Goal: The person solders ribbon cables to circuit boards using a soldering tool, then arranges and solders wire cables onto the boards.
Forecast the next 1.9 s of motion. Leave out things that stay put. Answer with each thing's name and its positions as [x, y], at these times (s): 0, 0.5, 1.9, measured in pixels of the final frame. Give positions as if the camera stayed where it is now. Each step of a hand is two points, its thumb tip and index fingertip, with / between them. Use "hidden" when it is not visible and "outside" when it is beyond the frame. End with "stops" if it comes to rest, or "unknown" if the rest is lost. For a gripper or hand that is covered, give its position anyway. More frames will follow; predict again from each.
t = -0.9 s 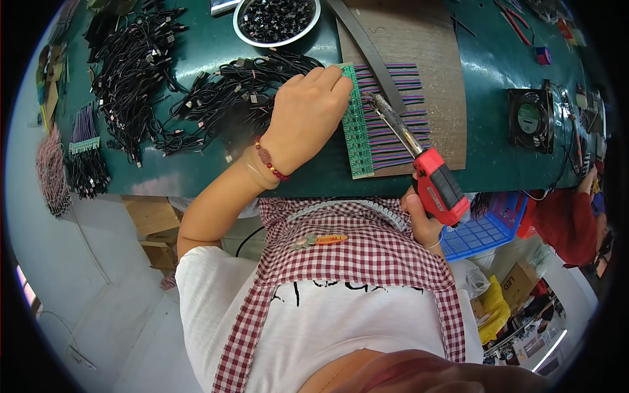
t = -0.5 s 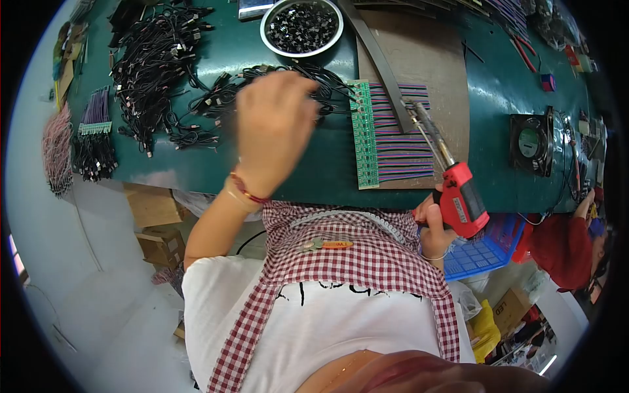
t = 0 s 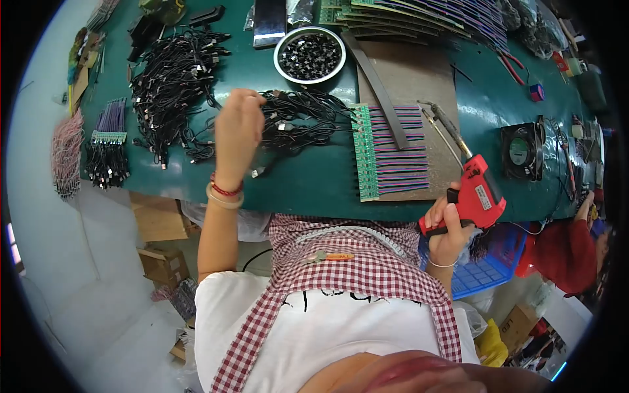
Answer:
red soldering gun: [476, 187] [454, 149] [453, 175]
black USB cable: [261, 133] [338, 148] [295, 151]
left hand: [256, 100]/[266, 104] [390, 181]/[385, 182] [357, 148]/[356, 143]
right hand: [448, 202]/[453, 179] [410, 179]/[412, 168] [425, 195]/[432, 175]

